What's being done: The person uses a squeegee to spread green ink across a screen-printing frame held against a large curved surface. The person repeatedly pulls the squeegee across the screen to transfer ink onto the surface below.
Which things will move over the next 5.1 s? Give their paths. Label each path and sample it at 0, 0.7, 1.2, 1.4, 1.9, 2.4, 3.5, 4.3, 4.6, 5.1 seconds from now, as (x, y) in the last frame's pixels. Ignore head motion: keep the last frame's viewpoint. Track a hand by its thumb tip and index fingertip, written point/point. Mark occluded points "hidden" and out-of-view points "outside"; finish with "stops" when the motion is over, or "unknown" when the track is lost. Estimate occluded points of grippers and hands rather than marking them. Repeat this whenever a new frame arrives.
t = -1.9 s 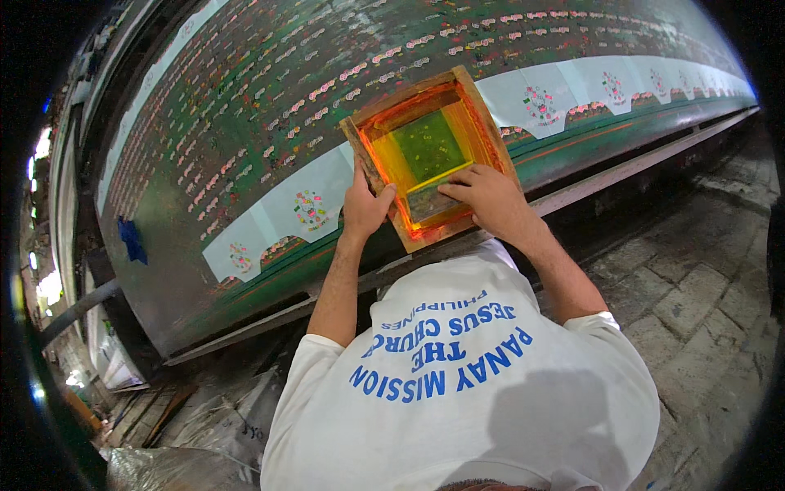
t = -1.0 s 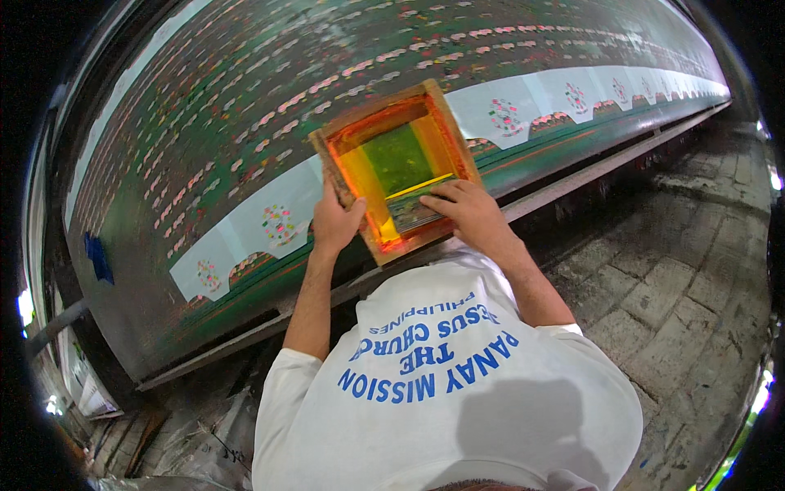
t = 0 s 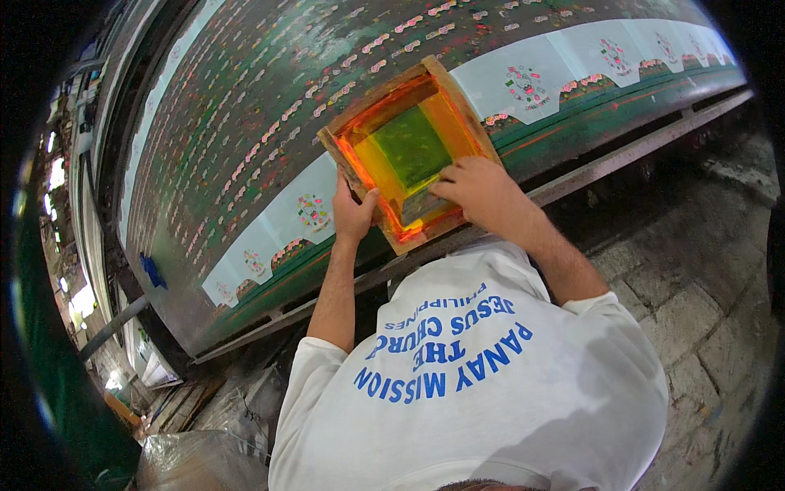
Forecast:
wooden screen-printing frame: (412, 152) (420, 152) (426, 155) (424, 153) (490, 110) (526, 98) (530, 104) (543, 93) (594, 71) (612, 68)
small squeegee with yellow blade: (428, 199) (433, 201) (414, 152) (434, 195) (509, 147) (546, 138) (527, 86) (566, 132) (621, 108) (641, 102)
left hand: (374, 188)/(348, 159) (384, 186)/(347, 153) (390, 183)/(349, 152) (388, 182)/(348, 152) (447, 142)/(398, 107) (477, 130)/(441, 97) (496, 128)/(444, 93) (503, 121)/(452, 83) (559, 98)/(512, 59) (576, 91)/(544, 54)
right hand: (461, 198)/(436, 185) (464, 201)/(440, 187) (447, 150)/(422, 140) (468, 199)/(439, 184) (538, 159)/(520, 139) (563, 149)/(547, 132) (553, 84)/(531, 74) (593, 147)/(570, 126) (638, 123)/(623, 104) (653, 114)/(643, 101)

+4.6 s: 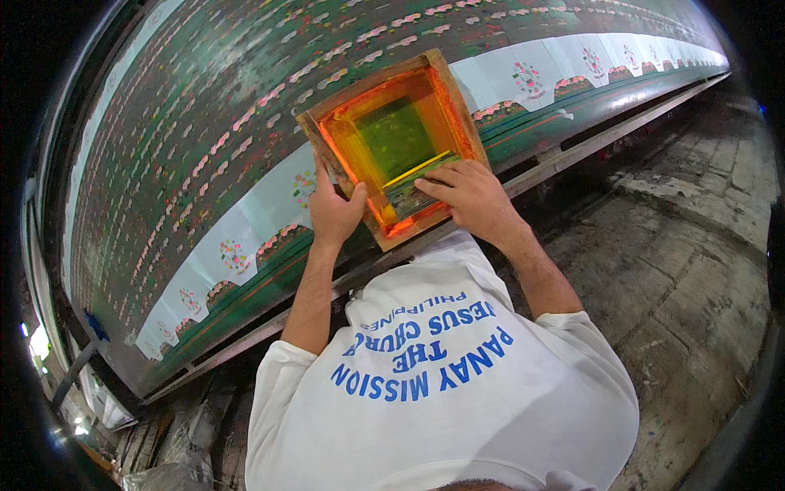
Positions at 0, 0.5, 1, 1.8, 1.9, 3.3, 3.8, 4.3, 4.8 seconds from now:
wooden screen-printing frame: (395, 147) (428, 131) (421, 135) (435, 139) (436, 138) (505, 96) (503, 98) (517, 93) (523, 97)
small squeegee with yellow blade: (418, 189) (453, 172) (397, 110) (432, 113) (438, 120) (551, 124) (517, 81) (528, 71) (547, 122)
left hand: (357, 185)/(311, 153) (383, 168)/(349, 135) (383, 160)/(346, 132) (393, 157)/(353, 137) (394, 156)/(354, 137) (479, 118)/(445, 86) (478, 118)/(444, 88) (488, 111)/(451, 79) (492, 115)/(446, 87)
right hand: (443, 200)/(421, 184) (471, 181)/(458, 168) (428, 106)/(406, 102) (462, 109)/(435, 100) (467, 115)/(439, 106) (569, 128)/(554, 119) (536, 84)/(520, 76) (542, 75)/(522, 66) (571, 128)/(552, 116)

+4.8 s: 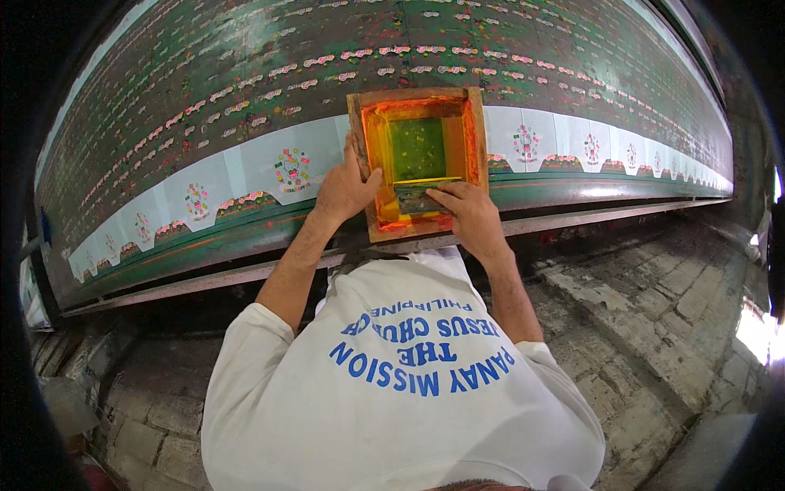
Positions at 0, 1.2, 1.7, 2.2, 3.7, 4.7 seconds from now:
wooden screen-printing frame: (418, 162) (514, 151) (499, 150) (505, 153) (580, 155) (571, 154)
small squeegee with yellow blade: (426, 196) (528, 192) (511, 124) (521, 186) (591, 187) (590, 133)
left hand: (373, 174)/(342, 135) (470, 160)/(454, 124) (471, 153)/(449, 118) (474, 147)/(448, 118) (551, 162)/(536, 131) (552, 160)/(537, 125)
right hand: (454, 209)/(433, 191) (541, 203)/(531, 187) (528, 128)/(516, 115) (541, 189)/(527, 179) (600, 199)/(595, 185) (599, 140)/(592, 127)

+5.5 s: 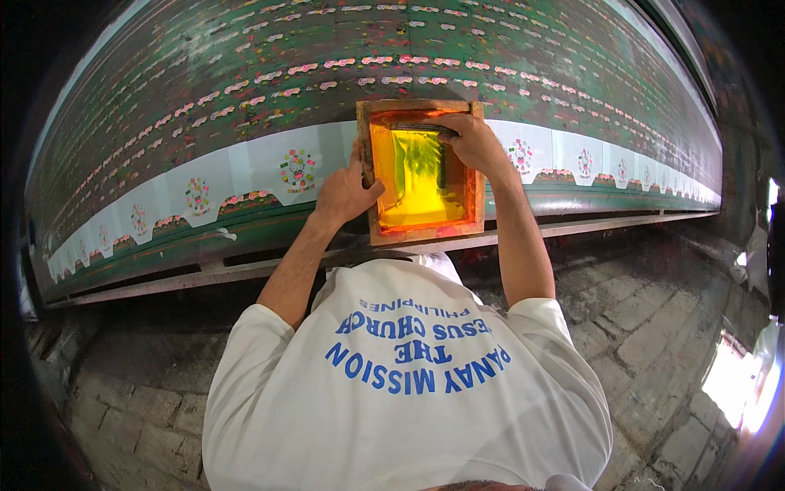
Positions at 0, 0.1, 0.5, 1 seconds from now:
wooden screen-printing frame: (423, 171) (421, 171) (420, 169) (490, 163)
small squeegee with yellow blade: (420, 125) (422, 135) (422, 203) (496, 198)
left hand: (378, 182)/(350, 139) (378, 183)/(348, 139) (376, 179)/(349, 139) (447, 172)/(431, 135)
right hand: (443, 135)/(430, 121) (441, 144)/(428, 130) (447, 213)/(431, 197) (512, 213)/(504, 193)

